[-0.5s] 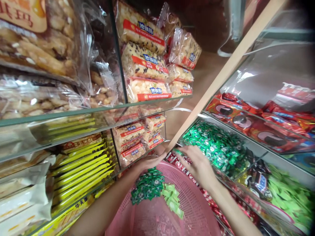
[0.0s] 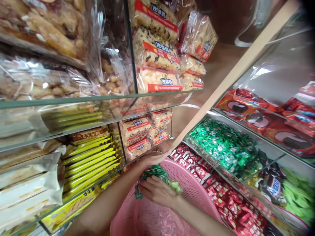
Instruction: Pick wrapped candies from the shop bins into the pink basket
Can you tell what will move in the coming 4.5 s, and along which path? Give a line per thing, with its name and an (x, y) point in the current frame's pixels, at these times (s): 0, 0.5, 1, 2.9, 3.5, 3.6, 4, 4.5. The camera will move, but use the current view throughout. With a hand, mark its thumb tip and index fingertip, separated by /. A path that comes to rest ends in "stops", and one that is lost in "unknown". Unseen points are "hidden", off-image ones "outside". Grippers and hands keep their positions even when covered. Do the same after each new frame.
pink plastic basket: (164, 205) (165, 205) (164, 204) (164, 195) (164, 192) stops
small bunch of dark green wrapped candies: hidden hidden (139, 187) (206, 138) (201, 135) (201, 134) (200, 137) (201, 131)
right hand: (143, 192)/(142, 191) (142, 192)/(139, 190) (141, 192)/(140, 190) (205, 135)/(206, 136) (196, 137)/(198, 135) (198, 136)/(199, 134) (197, 141)/(199, 137) (206, 132)/(205, 126)

